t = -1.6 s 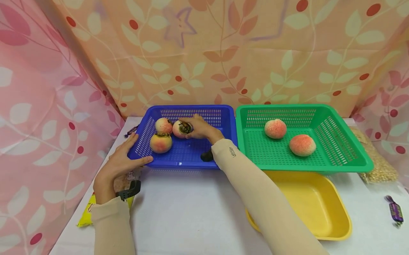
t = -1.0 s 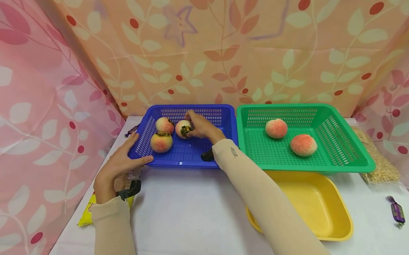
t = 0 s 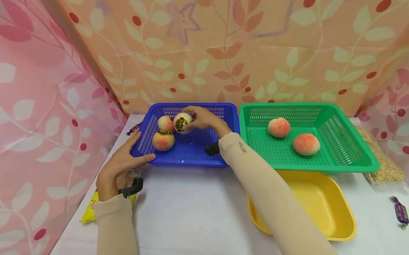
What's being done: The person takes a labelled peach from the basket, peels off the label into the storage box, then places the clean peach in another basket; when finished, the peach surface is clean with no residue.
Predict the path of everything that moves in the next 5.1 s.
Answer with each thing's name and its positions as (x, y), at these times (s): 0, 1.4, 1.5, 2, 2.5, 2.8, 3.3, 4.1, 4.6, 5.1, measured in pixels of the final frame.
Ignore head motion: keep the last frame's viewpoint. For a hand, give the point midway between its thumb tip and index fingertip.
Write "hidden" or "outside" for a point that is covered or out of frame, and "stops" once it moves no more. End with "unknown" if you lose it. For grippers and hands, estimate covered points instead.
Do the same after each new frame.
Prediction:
pale cream peach: (183, 123) (217, 192) (219, 194) (223, 202) (223, 197) stops
round black and gold label: (180, 124) (221, 198) (221, 199) (225, 207) (224, 196) (224, 195) (229, 197) (267, 193) (288, 198) (284, 191)
left hand: (144, 142) (194, 164) (201, 170) (215, 189) (218, 193) (221, 198) (224, 199) stops
right hand: (181, 121) (217, 191) (219, 194) (221, 203) (224, 194) (226, 192) (225, 195) (265, 184) (288, 193) (288, 191)

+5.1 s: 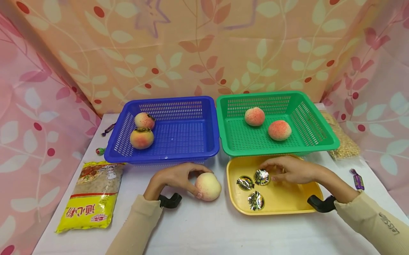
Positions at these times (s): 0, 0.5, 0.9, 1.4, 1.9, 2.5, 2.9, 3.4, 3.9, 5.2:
pale cream peach: (208, 187) (208, 187) (216, 179) (247, 142) (275, 109) (279, 104) (279, 106) (278, 110) (274, 110) (290, 125)
left hand: (207, 188) (206, 188) (215, 180) (244, 141) (272, 108) (280, 104) (280, 104) (278, 108) (274, 107) (262, 106)
right hand: (265, 175) (276, 171) (306, 137) (316, 128) stops

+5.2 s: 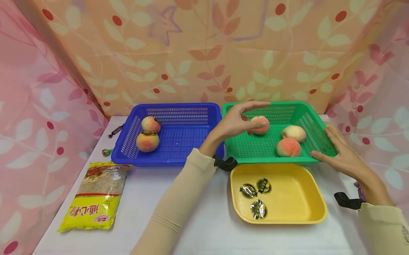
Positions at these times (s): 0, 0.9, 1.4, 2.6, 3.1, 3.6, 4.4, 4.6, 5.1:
left hand: (267, 113) (169, 128) (140, 135) (127, 142) unknown
right hand: (321, 139) (321, 140) (323, 135) (223, 100) (181, 106) (154, 125) (146, 139) (147, 141) (149, 142)

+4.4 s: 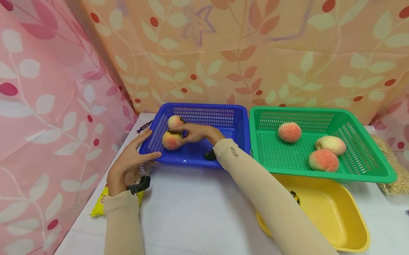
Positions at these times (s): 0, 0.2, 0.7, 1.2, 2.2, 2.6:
yellow peach: (172, 140) (173, 142) (173, 143) (174, 142) (182, 138) (191, 125)
round black and gold label: (175, 132) (177, 135) (175, 137) (178, 140) (187, 132) (197, 120)
right hand: (172, 137) (172, 139) (174, 141) (172, 141) (181, 135) (190, 125)

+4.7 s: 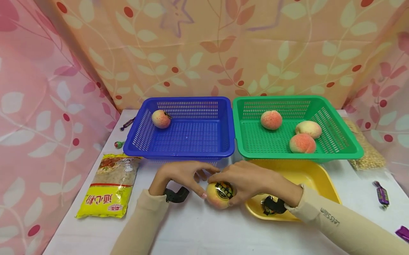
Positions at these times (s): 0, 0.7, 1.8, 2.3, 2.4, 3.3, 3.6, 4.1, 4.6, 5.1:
yellow peach: (220, 195) (220, 193) (221, 191) (221, 191) (221, 191) (221, 192) (221, 192) (234, 186) (265, 143) (288, 122)
round black and gold label: (224, 190) (224, 188) (228, 183) (273, 179) (278, 181) (294, 201) stops
left hand: (213, 185) (218, 192) (218, 192) (219, 192) (219, 192) (219, 192) (218, 194) (231, 185) (261, 141) (285, 120)
right hand: (217, 197) (218, 193) (228, 178) (270, 172) (276, 175) (294, 201) (296, 197) (324, 153) (339, 139) (340, 138)

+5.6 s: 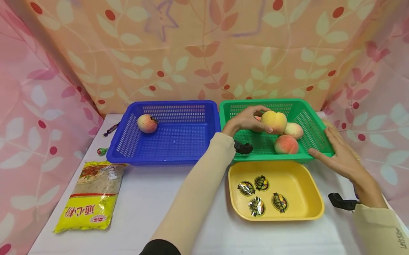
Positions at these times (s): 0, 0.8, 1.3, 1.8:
yellow peach: (273, 123) (266, 134) (264, 138) (263, 138)
left hand: (273, 121) (266, 133) (266, 134) (258, 122)

